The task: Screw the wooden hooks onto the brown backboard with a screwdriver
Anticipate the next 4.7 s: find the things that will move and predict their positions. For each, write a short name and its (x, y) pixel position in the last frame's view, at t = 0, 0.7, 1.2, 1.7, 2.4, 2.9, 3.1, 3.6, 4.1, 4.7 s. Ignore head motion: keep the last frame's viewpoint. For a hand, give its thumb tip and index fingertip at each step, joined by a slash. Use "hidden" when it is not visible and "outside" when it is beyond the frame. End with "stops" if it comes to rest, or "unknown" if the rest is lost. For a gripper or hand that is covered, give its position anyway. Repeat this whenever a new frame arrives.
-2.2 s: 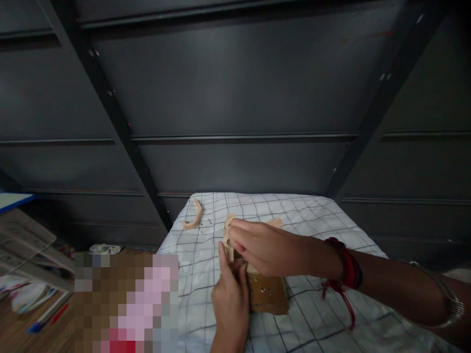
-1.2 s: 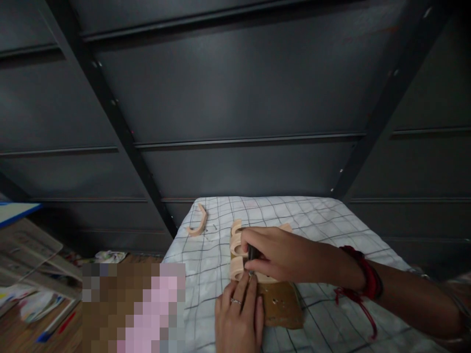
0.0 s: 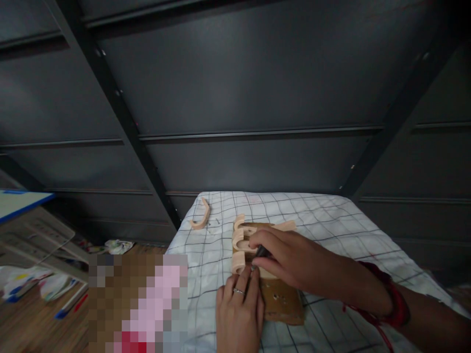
small black-handled screwdriver: (259, 255) (254, 251) (258, 254) (259, 248) (261, 247) (263, 248) (265, 246) (267, 248) stops
right hand: (256, 257)/(249, 255) (248, 254)/(245, 250) (249, 256)/(247, 253) (250, 247)/(255, 249) (254, 246)/(254, 240) (259, 247)/(255, 243) (253, 242)/(260, 245) (257, 245)/(262, 245) (262, 250)/(262, 252) (260, 246)/(264, 246)

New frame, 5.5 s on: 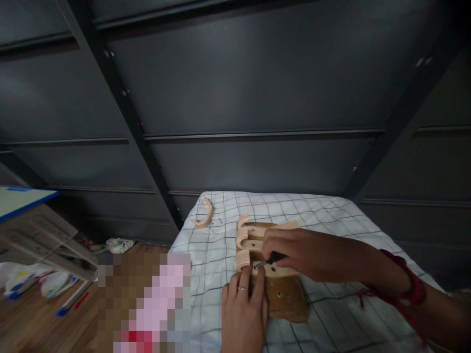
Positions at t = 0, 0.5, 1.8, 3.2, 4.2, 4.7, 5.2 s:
small black-handled screwdriver: (271, 259) (271, 260) (265, 255) (267, 252) (267, 252) (267, 253) (263, 249)
left hand: (254, 291)/(263, 267) (254, 291)/(262, 268) (254, 270)/(254, 259) (261, 290)/(260, 270) stops
right hand: (276, 260)/(267, 263) (273, 260)/(266, 265) (269, 251)/(271, 254) (268, 255)/(264, 255) (265, 244)/(268, 243) (266, 255)/(266, 250) (256, 253)/(258, 247)

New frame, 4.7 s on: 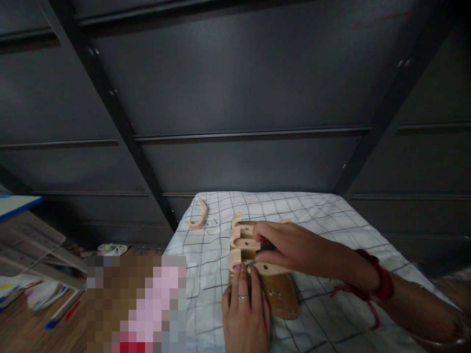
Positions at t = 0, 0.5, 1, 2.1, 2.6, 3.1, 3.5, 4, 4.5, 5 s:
right hand: (259, 255)/(259, 250) (249, 253)/(251, 247) (261, 238)/(268, 240) (251, 247)/(254, 248) (258, 244)/(260, 247) (259, 246)/(261, 247) (262, 260)/(264, 260) (261, 255)/(261, 257) (257, 258)/(260, 260) (258, 257)/(256, 261)

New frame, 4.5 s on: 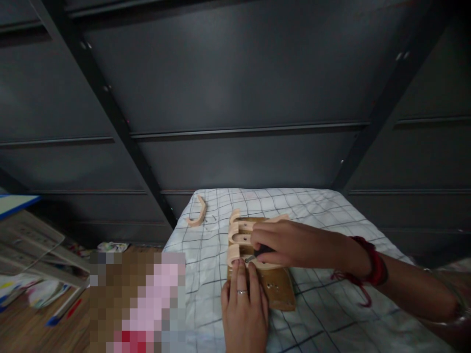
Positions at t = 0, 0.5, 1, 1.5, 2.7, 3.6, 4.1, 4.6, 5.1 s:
small black-handled screwdriver: (258, 252) (257, 251) (257, 250) (263, 252) (255, 249) (255, 246) (252, 246) (249, 246) (251, 242)
right hand: (255, 252)/(257, 254) (255, 251)/(253, 255) (256, 252)/(256, 256) (267, 257)/(259, 260) (260, 252)/(251, 252) (248, 231)/(255, 229) (256, 248)/(253, 255) (245, 245)/(242, 244) (241, 240)/(244, 239)

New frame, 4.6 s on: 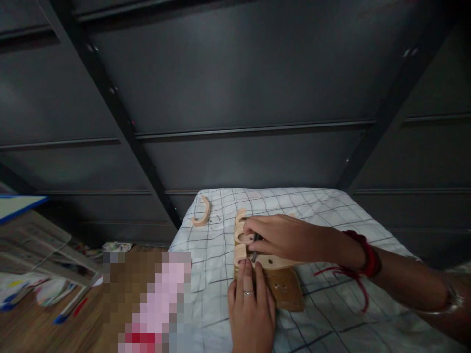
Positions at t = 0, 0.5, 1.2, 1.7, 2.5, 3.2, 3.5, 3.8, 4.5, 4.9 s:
small black-handled screwdriver: (256, 245) (258, 241) (258, 242) (259, 248) (259, 250) (261, 251) (259, 247) (260, 249) (260, 251) (258, 255)
right hand: (252, 244)/(249, 243) (247, 239)/(250, 238) (249, 236)/(253, 237) (259, 253)/(258, 248) (259, 252)/(259, 251) (266, 251)/(261, 253) (253, 251)/(258, 244) (256, 245)/(254, 237) (257, 241)/(257, 240) (260, 255)/(260, 259)

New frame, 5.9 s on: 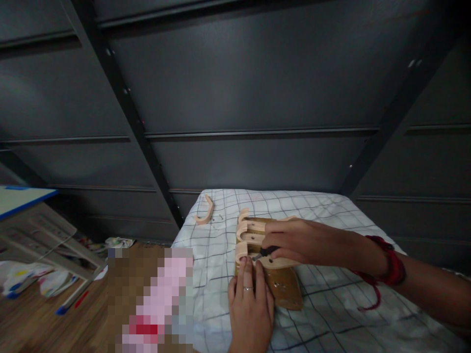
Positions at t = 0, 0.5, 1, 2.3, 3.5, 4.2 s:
small black-handled screwdriver: (265, 252) (263, 248) (263, 248) (265, 244) (237, 191) (283, 187)
curved wooden hook: (210, 213) (210, 213) (210, 213) (210, 213) (208, 210) (245, 206)
left hand: (262, 284)/(260, 263) (262, 284)/(260, 263) (264, 283)/(260, 263) (260, 284)/(259, 262) (211, 219)/(208, 214) (219, 229)/(228, 220)
right hand: (269, 252)/(265, 254) (260, 256)/(252, 246) (257, 250)/(263, 248) (263, 235)/(257, 235) (235, 189)/(235, 183) (267, 161)/(267, 171)

